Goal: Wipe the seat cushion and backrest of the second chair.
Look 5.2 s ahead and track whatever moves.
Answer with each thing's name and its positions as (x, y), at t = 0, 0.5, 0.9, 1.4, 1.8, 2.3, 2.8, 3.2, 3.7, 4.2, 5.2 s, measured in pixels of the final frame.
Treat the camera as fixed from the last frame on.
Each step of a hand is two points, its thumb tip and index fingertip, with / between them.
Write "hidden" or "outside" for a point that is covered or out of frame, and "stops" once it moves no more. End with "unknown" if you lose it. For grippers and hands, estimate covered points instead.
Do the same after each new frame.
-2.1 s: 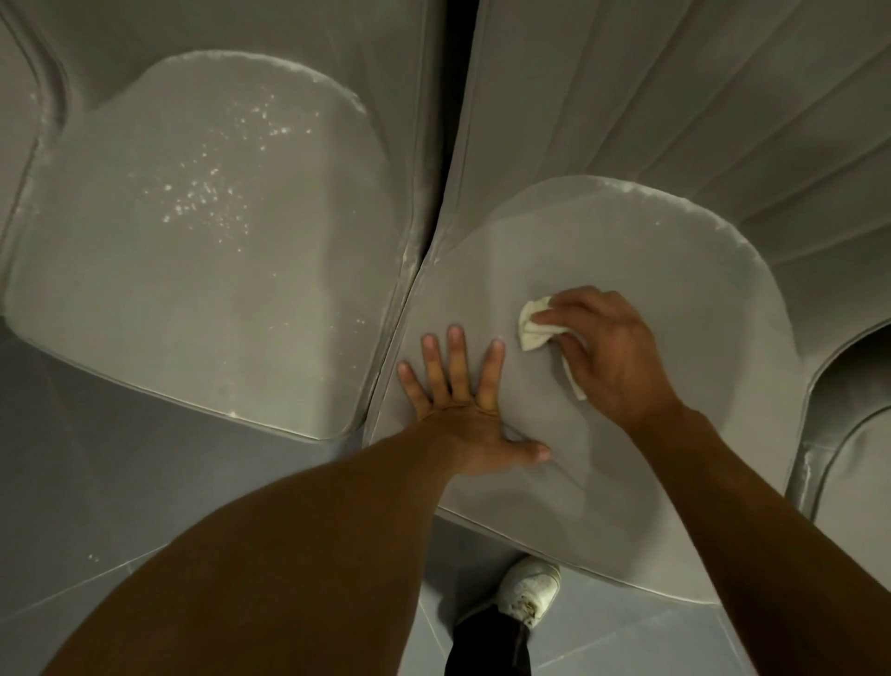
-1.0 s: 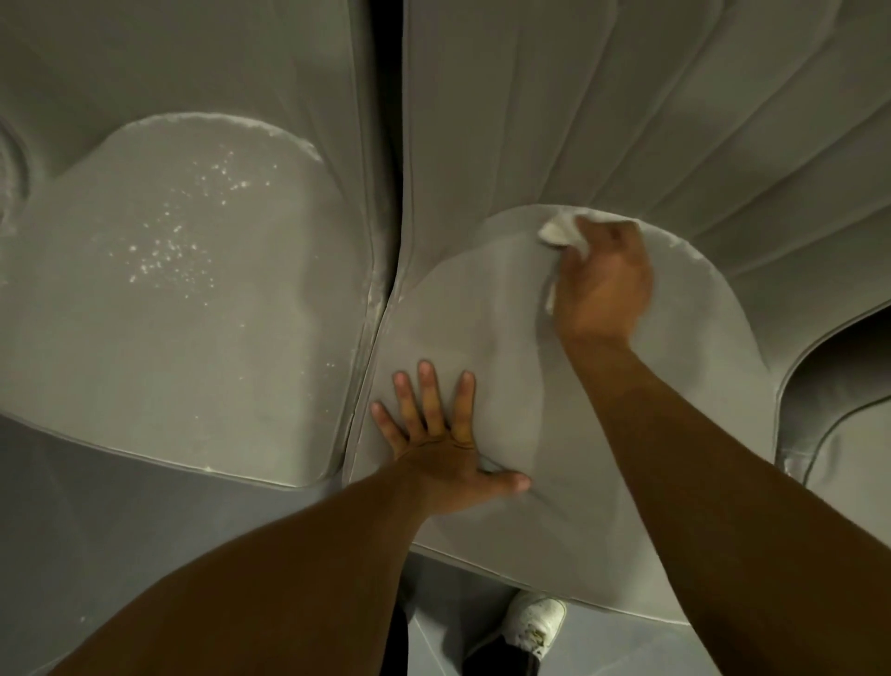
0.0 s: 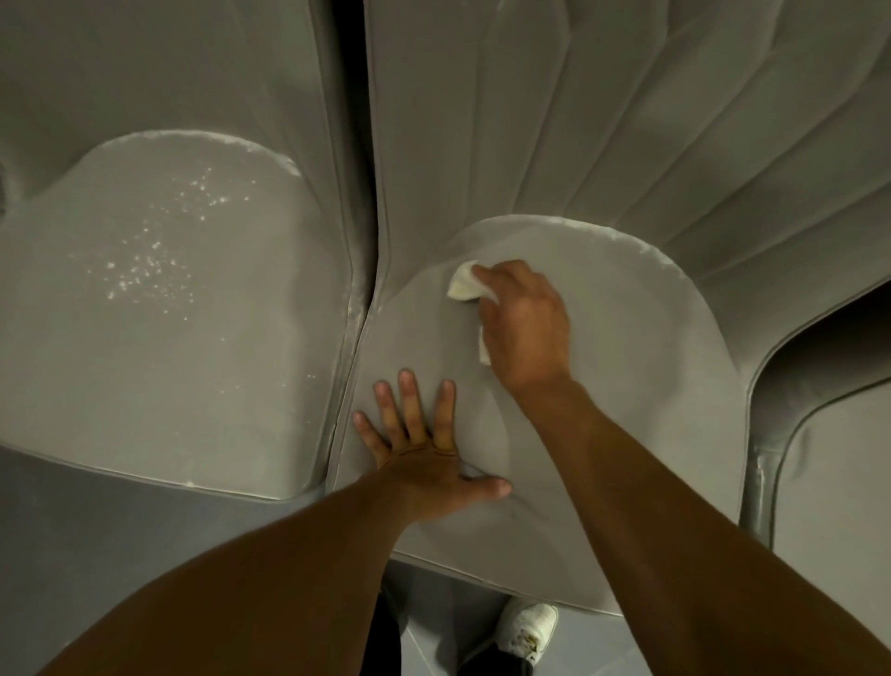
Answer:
white cleaning cloth: (472, 287) (487, 312) (449, 270) (464, 248) (522, 226) (567, 232) (592, 240) (476, 243) (535, 248) (534, 245) (473, 243)
left hand: (511, 486)/(440, 379) (510, 489)/(443, 381) (510, 489)/(443, 380) (507, 488)/(443, 380) (507, 488)/(442, 380) (508, 488)/(443, 380) (510, 484)/(442, 379) (509, 485)/(441, 379) (486, 448)/(449, 385) (523, 341)/(513, 292) (513, 333)/(503, 284)
right hand: (495, 306)/(481, 273) (505, 328)/(497, 296) (470, 280)/(457, 253) (480, 258)/(476, 239) (535, 236)/(538, 222) (583, 241)/(587, 228) (603, 250)/(606, 237) (495, 252)/(491, 233) (555, 257)/(552, 244) (548, 254)/(550, 242) (485, 250)/(477, 237)

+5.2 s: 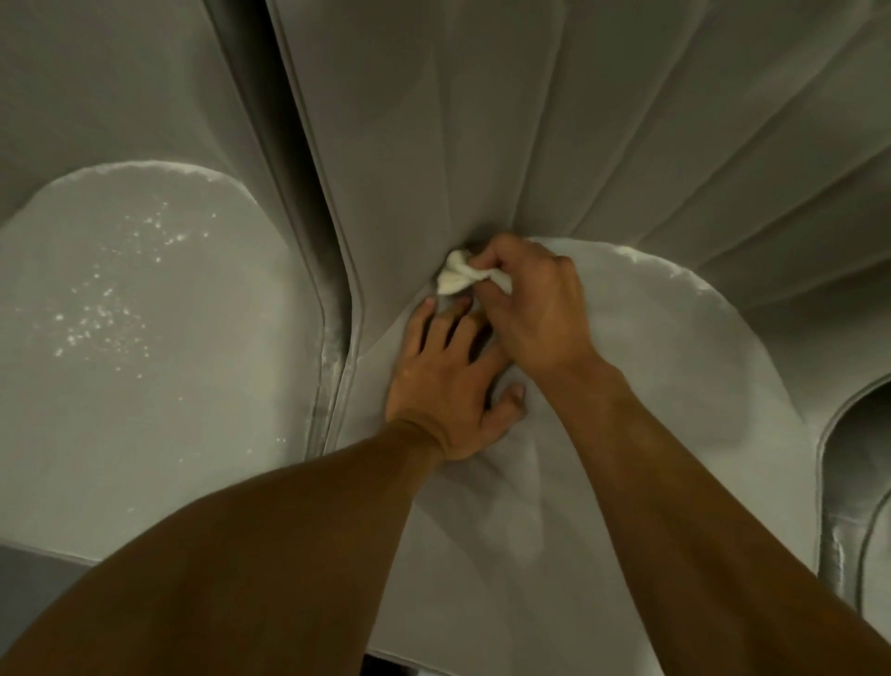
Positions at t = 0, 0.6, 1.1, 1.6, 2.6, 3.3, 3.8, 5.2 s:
white cleaning cloth: (464, 275) (576, 254) (611, 270) (662, 282) (698, 326) (585, 277) (667, 301) (637, 276)
right hand: (479, 283)/(468, 268) (588, 267)/(590, 252) (637, 303)/(628, 277) (677, 297)/(683, 278) (716, 321)/(726, 303) (596, 281)/(589, 257) (681, 298)/(685, 277) (659, 279)/(663, 256)

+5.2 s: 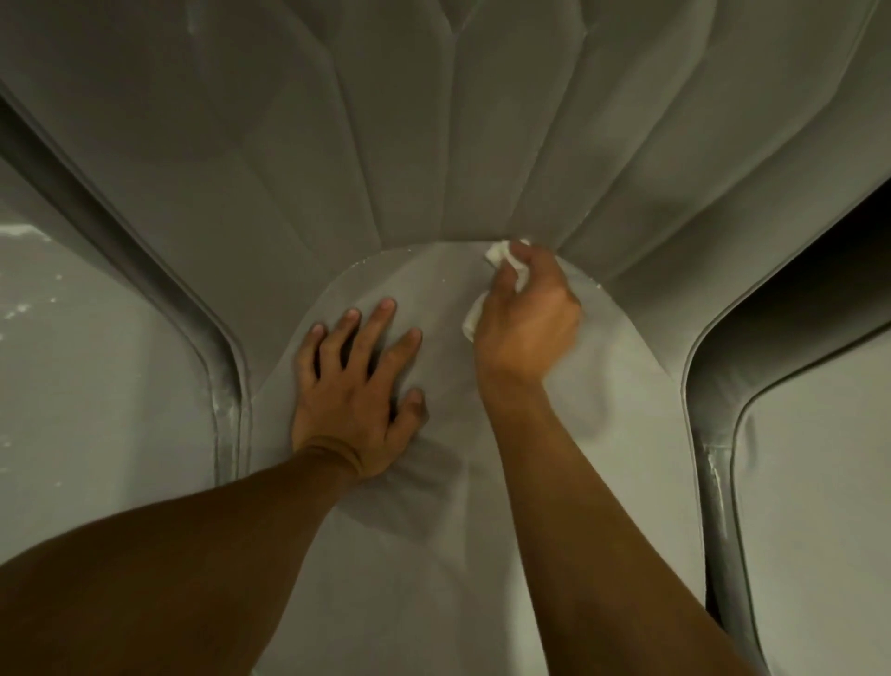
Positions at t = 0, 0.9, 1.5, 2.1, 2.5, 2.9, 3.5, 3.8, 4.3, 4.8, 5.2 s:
white cleaning cloth: (504, 270) (559, 302) (351, 296) (558, 288) (642, 395) (589, 384) (487, 330) (458, 262) (371, 293) (483, 382) (633, 291)
left hand: (414, 388)/(406, 330) (413, 390)/(406, 330) (415, 388)/(385, 328) (411, 390)/(406, 330) (412, 389)/(403, 330) (411, 391)/(402, 332) (411, 391)/(404, 332) (414, 388)/(405, 332) (413, 386)/(400, 344) (406, 406)/(416, 334) unknown
right hand: (522, 270)/(522, 248) (566, 306)/(570, 280) (361, 296)/(341, 277) (565, 299)/(558, 274) (644, 404)/(655, 390) (594, 393)/(604, 368) (496, 343)/(489, 306) (468, 270)/(467, 238) (385, 295)/(365, 271) (486, 370)/(488, 340) (658, 261)/(704, 219)

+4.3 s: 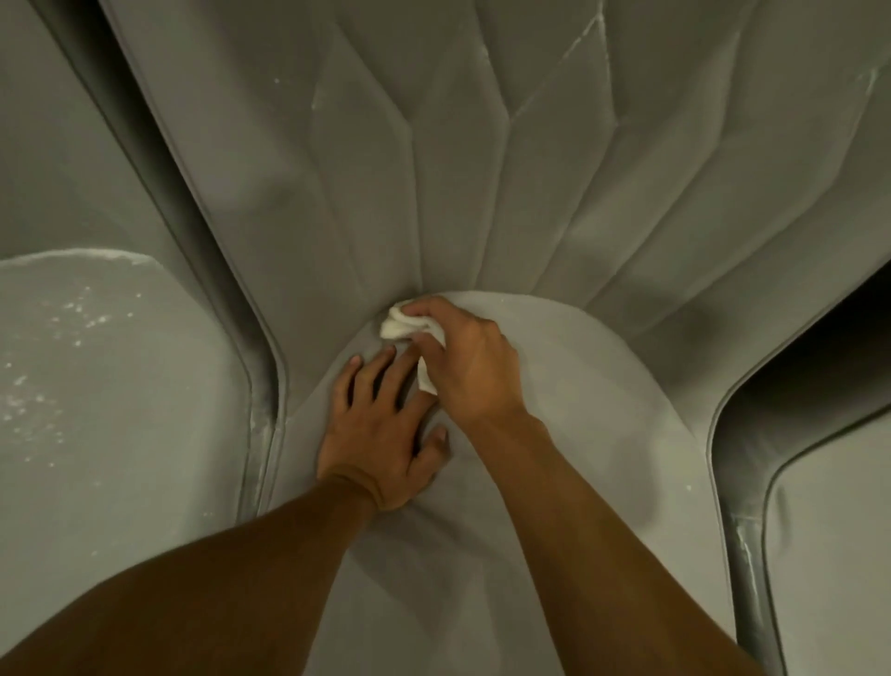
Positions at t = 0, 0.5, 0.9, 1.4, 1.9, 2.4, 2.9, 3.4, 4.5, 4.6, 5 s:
white cleaning cloth: (409, 329) (509, 419) (657, 318) hidden hidden outside hidden hidden outside (384, 9) outside
left hand: (438, 422)/(429, 382) (431, 439)/(446, 372) outside unknown
right hand: (422, 332)/(406, 309) (513, 408)/(517, 379) (678, 294)/(717, 263) unknown

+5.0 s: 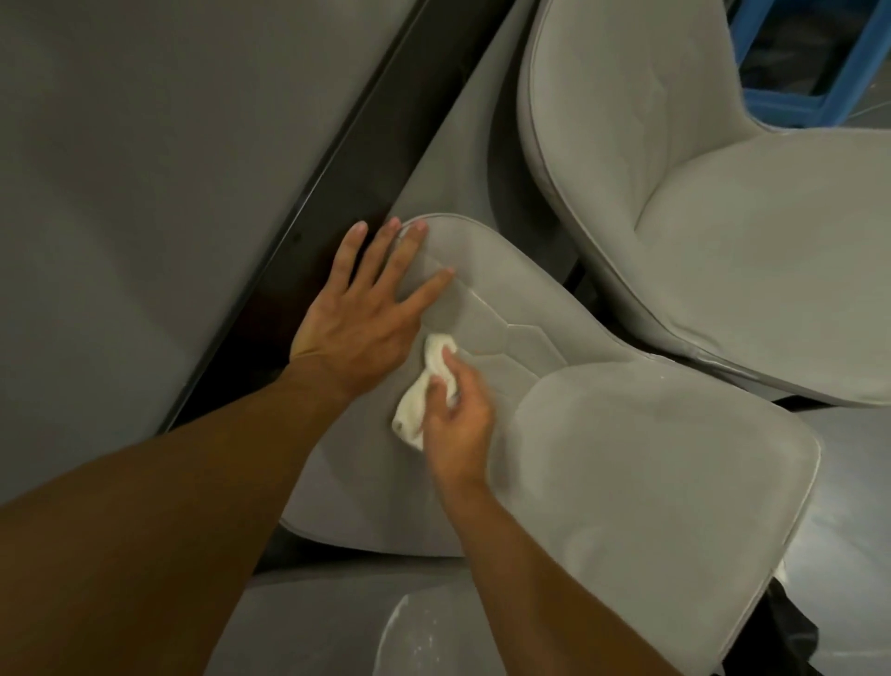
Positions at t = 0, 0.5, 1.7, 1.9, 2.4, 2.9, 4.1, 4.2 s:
white cleaning cloth: (426, 385) (422, 386) (449, 322) (427, 457) (411, 484) (426, 516) (425, 424) (445, 429)
right hand: (437, 377)/(442, 355) (441, 380)/(445, 351) (458, 323)/(463, 293) (436, 444)/(431, 422) (420, 469)/(416, 452) (433, 507)/(431, 493) (440, 422)/(446, 395) (458, 424)/(466, 404)

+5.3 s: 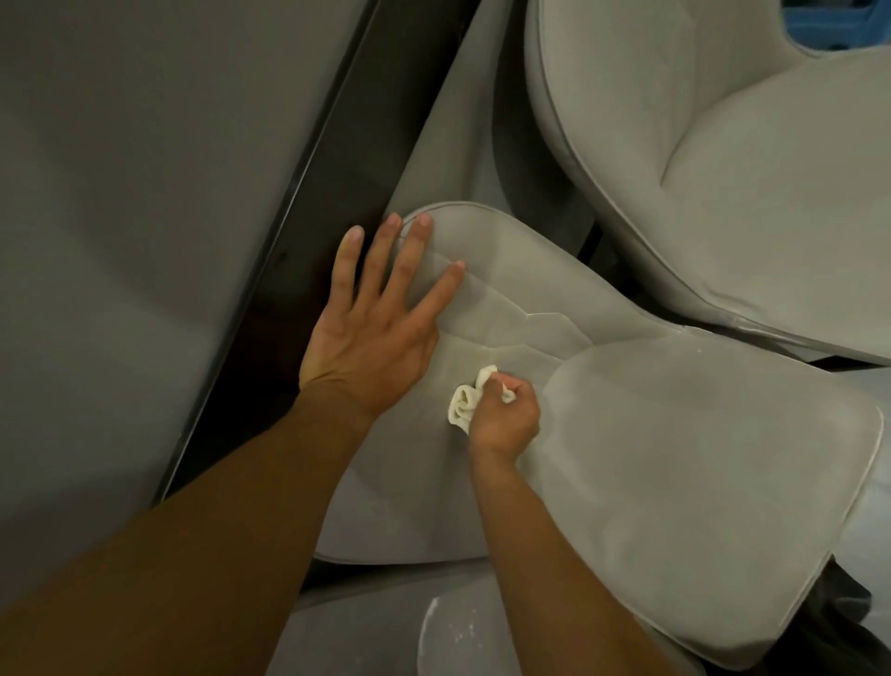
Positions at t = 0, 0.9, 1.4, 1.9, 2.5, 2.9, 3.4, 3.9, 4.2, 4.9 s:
white cleaning cloth: (475, 396) (485, 363) (507, 336) (503, 354) (558, 341) (527, 339) (481, 367) (477, 427) (492, 456) (465, 514)
right hand: (495, 378)/(493, 382) (498, 341)/(501, 341) (524, 314)/(528, 313) (517, 334)/(524, 333) (580, 329)/(582, 336) (548, 326)/(549, 328) (497, 344)/(500, 346) (487, 397)/(489, 404) (499, 430)/(503, 442) (471, 481)/(473, 486)

